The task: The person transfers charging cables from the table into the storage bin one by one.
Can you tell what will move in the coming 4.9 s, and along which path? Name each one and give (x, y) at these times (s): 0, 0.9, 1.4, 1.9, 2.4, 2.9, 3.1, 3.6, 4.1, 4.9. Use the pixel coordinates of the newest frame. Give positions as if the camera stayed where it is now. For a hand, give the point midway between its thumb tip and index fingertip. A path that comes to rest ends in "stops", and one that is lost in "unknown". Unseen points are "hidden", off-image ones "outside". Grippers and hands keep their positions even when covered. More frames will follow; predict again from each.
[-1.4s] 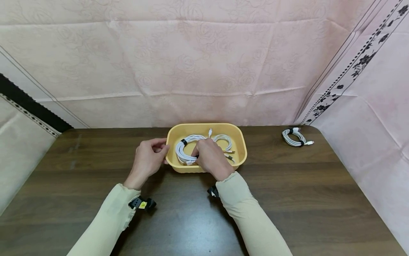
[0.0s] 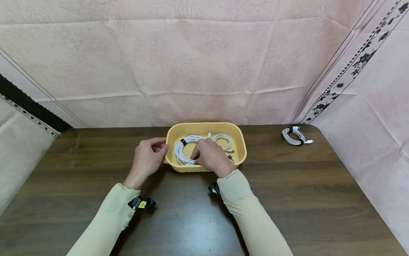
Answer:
right hand: (191, 163) (192, 162) (191, 161) (191, 157) (193, 151) (195, 149) (197, 148) (200, 146) (203, 143) (206, 139)

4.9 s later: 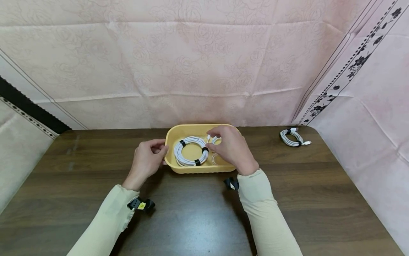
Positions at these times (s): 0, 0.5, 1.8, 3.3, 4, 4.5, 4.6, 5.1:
right hand: (206, 140) (208, 137) (218, 133) (227, 130) (231, 128) (235, 127) (236, 127) (239, 126)

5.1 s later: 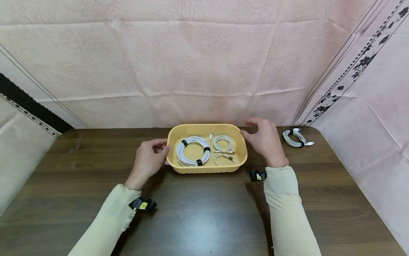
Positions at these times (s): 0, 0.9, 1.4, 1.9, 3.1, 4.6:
right hand: (241, 126) (246, 125) (248, 124) (251, 124) (262, 124) (275, 126)

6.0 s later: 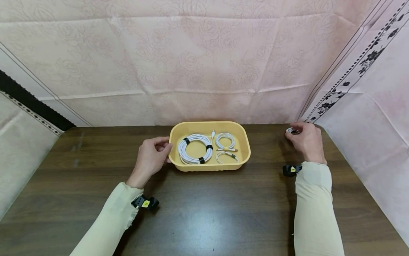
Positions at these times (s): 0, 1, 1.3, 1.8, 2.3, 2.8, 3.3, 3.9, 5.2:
small white coiled cable with black straps: (297, 135) (297, 135) (297, 135) (297, 134) (296, 134) (295, 133) (295, 133) (296, 131) (295, 127)
right hand: (287, 129) (290, 133) (291, 134) (291, 136) (291, 137) (290, 137) (290, 137) (290, 135) (289, 130)

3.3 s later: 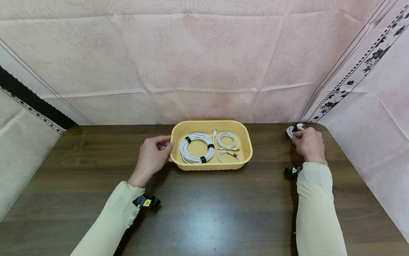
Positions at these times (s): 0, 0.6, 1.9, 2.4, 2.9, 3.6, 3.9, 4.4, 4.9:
small white coiled cable with black straps: (298, 132) (298, 130) (297, 126) (297, 125) (294, 123) (291, 122) (290, 121) (287, 119) (285, 118)
right hand: (292, 136) (293, 135) (292, 130) (291, 129) (288, 128) (284, 126) (284, 126) (281, 124) (280, 122)

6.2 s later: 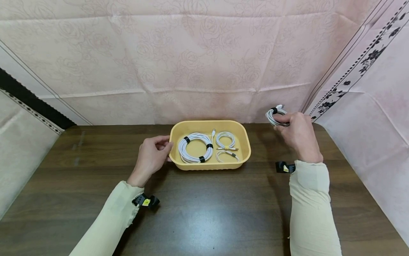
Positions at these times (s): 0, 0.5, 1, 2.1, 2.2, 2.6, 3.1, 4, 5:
small white coiled cable with black straps: (277, 117) (275, 116) (271, 116) (263, 116) (263, 116) (260, 117) (256, 117) (250, 118) (242, 120)
right hand: (272, 122) (270, 122) (266, 122) (259, 123) (258, 123) (255, 123) (252, 124) (246, 124) (238, 127)

